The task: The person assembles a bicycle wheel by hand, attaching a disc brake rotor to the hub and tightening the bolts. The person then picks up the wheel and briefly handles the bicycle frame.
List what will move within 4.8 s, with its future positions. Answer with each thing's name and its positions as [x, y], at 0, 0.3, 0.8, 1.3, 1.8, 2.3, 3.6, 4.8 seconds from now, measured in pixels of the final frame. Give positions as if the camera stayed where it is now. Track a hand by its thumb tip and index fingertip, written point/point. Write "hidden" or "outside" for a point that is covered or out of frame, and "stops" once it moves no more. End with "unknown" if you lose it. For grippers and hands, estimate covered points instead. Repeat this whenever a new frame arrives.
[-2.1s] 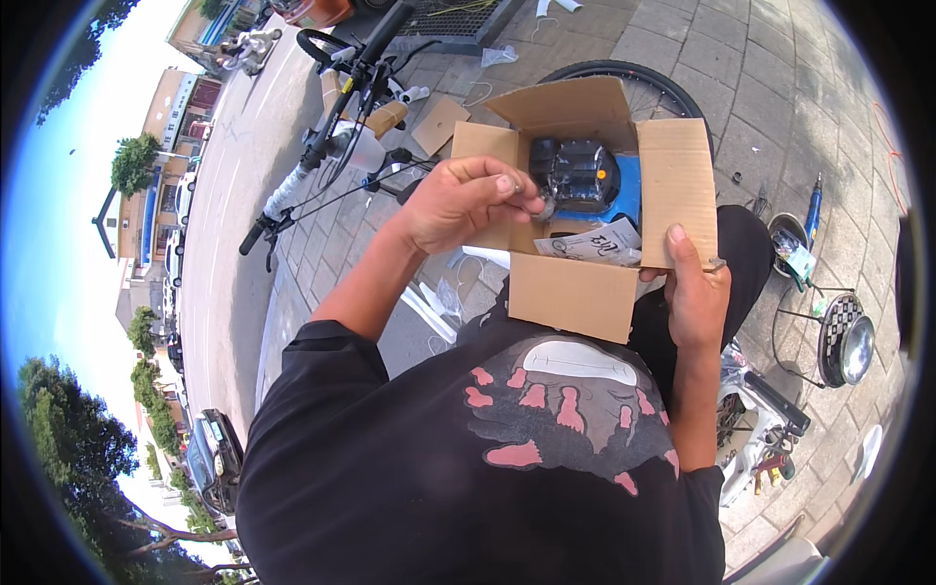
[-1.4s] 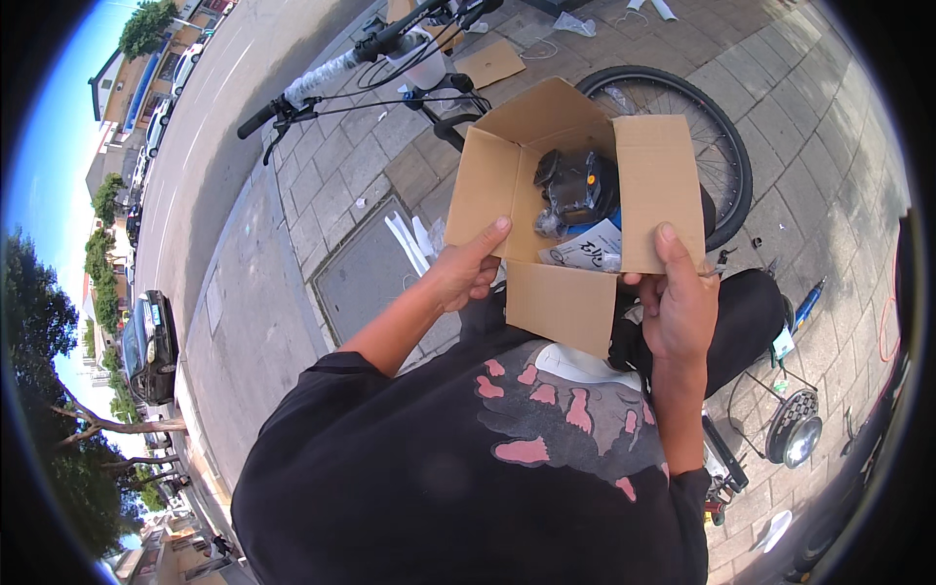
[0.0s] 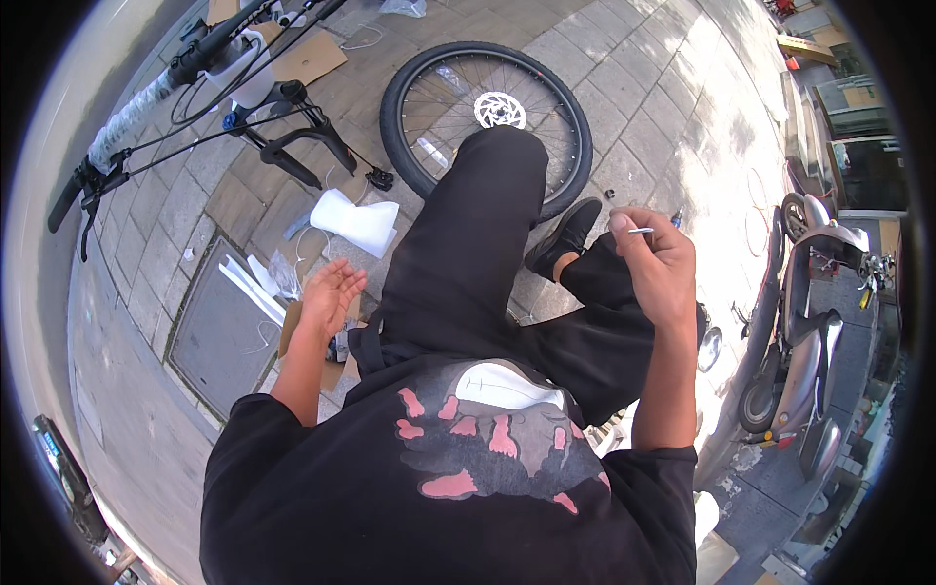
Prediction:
small silver hex key: [639, 231] [553, 294] [545, 223] [523, 107] [490, 122] [490, 122] hidden [524, 122]
left hand: [342, 278]/[347, 267] [431, 189]/[447, 159] [529, 209]/[542, 202] [579, 218]/[582, 210] [542, 208]/[543, 203] [540, 212]/[539, 209] [538, 209]/[538, 205] [540, 205]/[551, 191]
right hand: [617, 219]/[612, 218] [545, 263]/[557, 235] [552, 227]/[558, 211] [524, 110]/[527, 105] [491, 123]/[493, 121] [490, 123]/[495, 124] [490, 123]/[497, 124] [531, 118]/[527, 122]

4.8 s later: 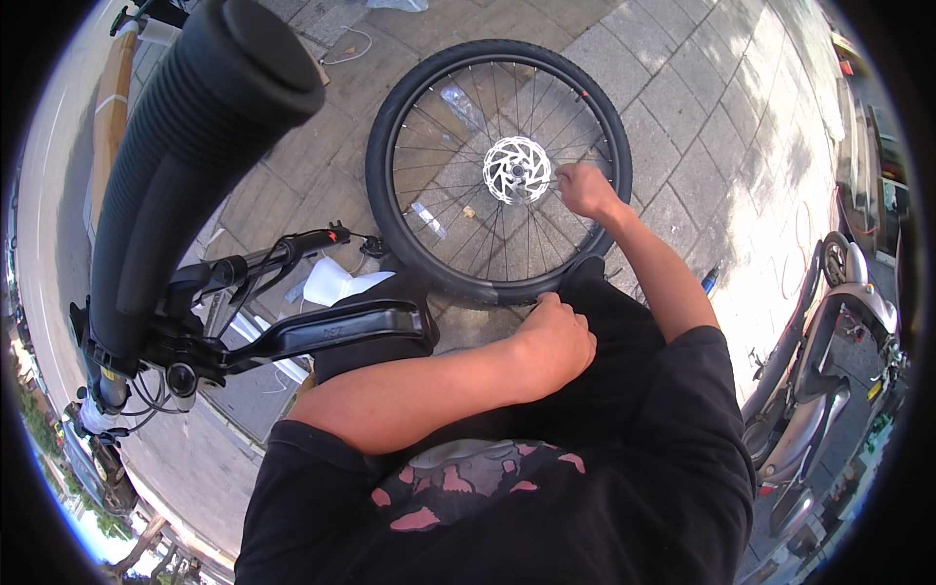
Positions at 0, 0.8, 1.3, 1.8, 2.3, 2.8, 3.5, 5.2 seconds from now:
small silver hex key: [553, 180] [539, 175] [536, 181] [534, 187] [532, 193] [520, 188] [533, 191] [522, 186]
left hand: [546, 361]/[564, 339] [556, 355]/[567, 339] [544, 313]/[544, 304] [525, 181]/[545, 184] [527, 182]/[537, 185] [521, 179]/[535, 182] [536, 182]/[545, 186] [523, 185]/[527, 190]
right hand: [562, 177]/[558, 177] [546, 176]/[544, 173] [537, 185]/[534, 179] [526, 190]/[535, 200] [540, 207]/[552, 204] [531, 208]/[531, 187] [540, 186]/[537, 207] [526, 179]/[529, 191]

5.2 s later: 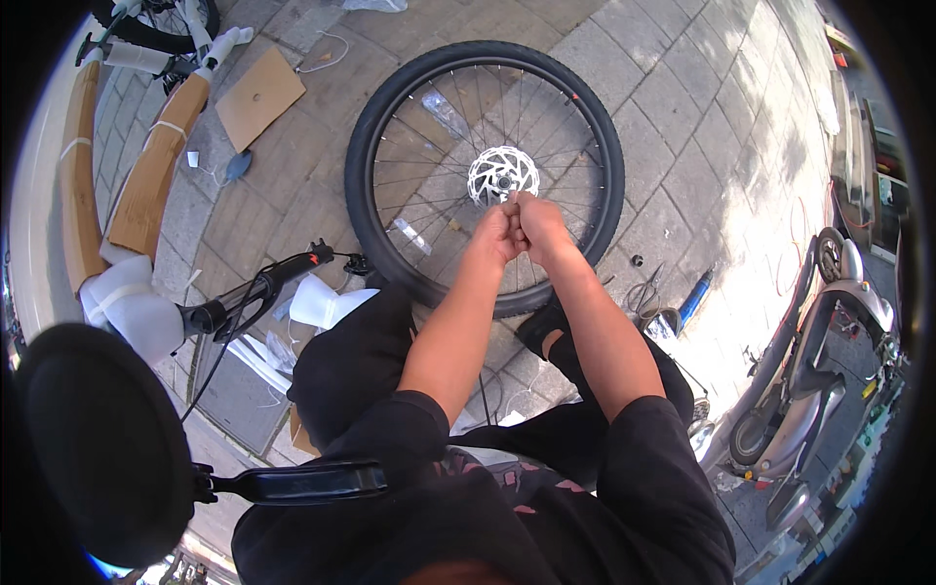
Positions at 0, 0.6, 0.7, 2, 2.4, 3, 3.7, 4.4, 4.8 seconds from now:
small silver hex key: [512, 200] [524, 197] [524, 201] hidden hidden hidden hidden hidden [555, 223]
left hand: [513, 198]/[518, 203] [517, 192]/[527, 198] [520, 192]/[530, 196] [518, 190]/[527, 194] [534, 191]/[542, 196] [531, 190]/[539, 196] [534, 189]/[537, 197] [541, 193]/[545, 199] [544, 191]/[554, 195]
right hand: [517, 195]/[520, 205] [532, 197]/[533, 207] [537, 198]/[547, 208] [520, 218]/[528, 210] [545, 188]/[533, 203] [534, 206]/[544, 208] [542, 218]/[540, 205] [548, 230]/[541, 211] [561, 200]/[568, 199]

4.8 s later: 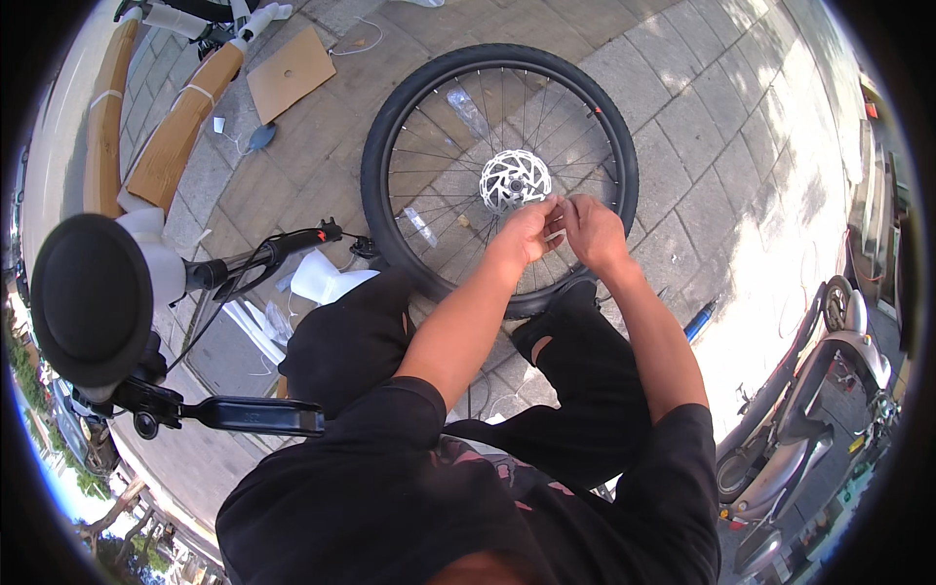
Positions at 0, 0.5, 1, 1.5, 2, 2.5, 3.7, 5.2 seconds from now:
left hand: [551, 197]/[561, 202] [547, 189]/[556, 195] [546, 190]/[555, 195] [539, 178]/[552, 181] [541, 180]/[547, 183] [526, 176]/[538, 183] [536, 179]/[544, 188] [540, 180]/[546, 188]
right hand: [566, 207]/[573, 207] [561, 194]/[566, 200] [559, 193]/[564, 198] [543, 172]/[553, 183] [561, 204]/[560, 187] [524, 181]/[536, 194] [539, 182]/[537, 194] [540, 191]/[544, 200]

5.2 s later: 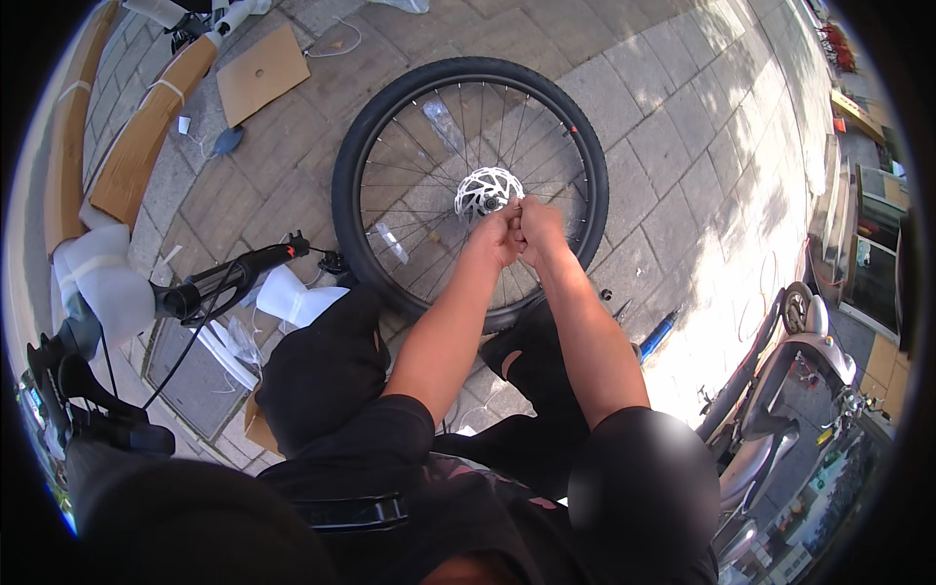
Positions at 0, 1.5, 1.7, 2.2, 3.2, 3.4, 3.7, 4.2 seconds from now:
left hand: [518, 198]/[523, 206] [517, 199]/[521, 211] [519, 199]/[520, 207] [519, 198]/[524, 205] [514, 206]/[523, 212] [507, 215]/[517, 220] stops
right hand: [519, 210]/[522, 219] [520, 198]/[513, 218] [516, 212]/[530, 212] [539, 198]/[543, 211] [525, 216]/[532, 230] [521, 227]/[529, 238] stops

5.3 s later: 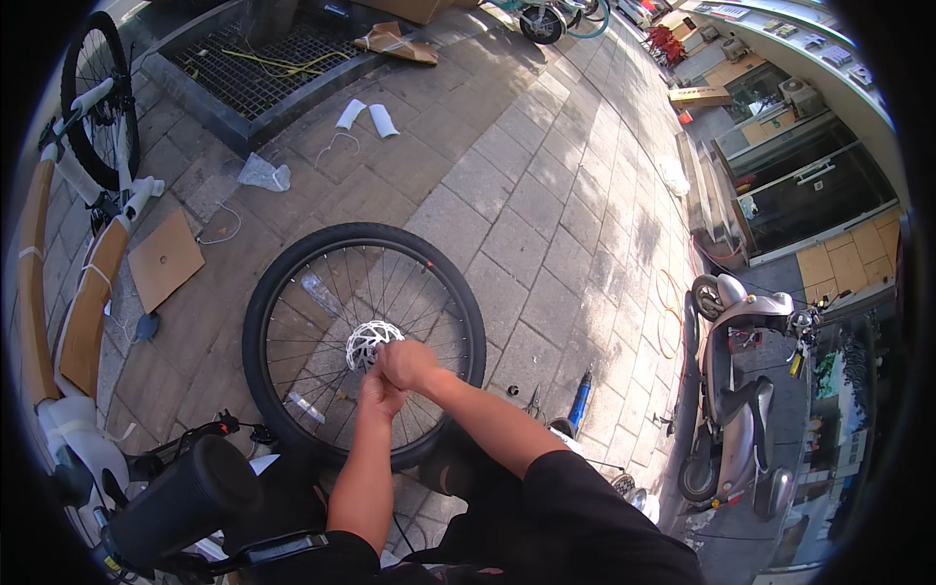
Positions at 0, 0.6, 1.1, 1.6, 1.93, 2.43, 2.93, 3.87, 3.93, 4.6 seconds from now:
right hand: [379, 350]/[395, 363] [395, 370]/[398, 352] [377, 358]/[388, 366] [378, 369]/[385, 363] [384, 350]/[396, 358] [392, 370]/[393, 361] [381, 358]/[383, 377] [388, 358]/[391, 364] [388, 360]/[395, 362] [392, 370]/[397, 365]

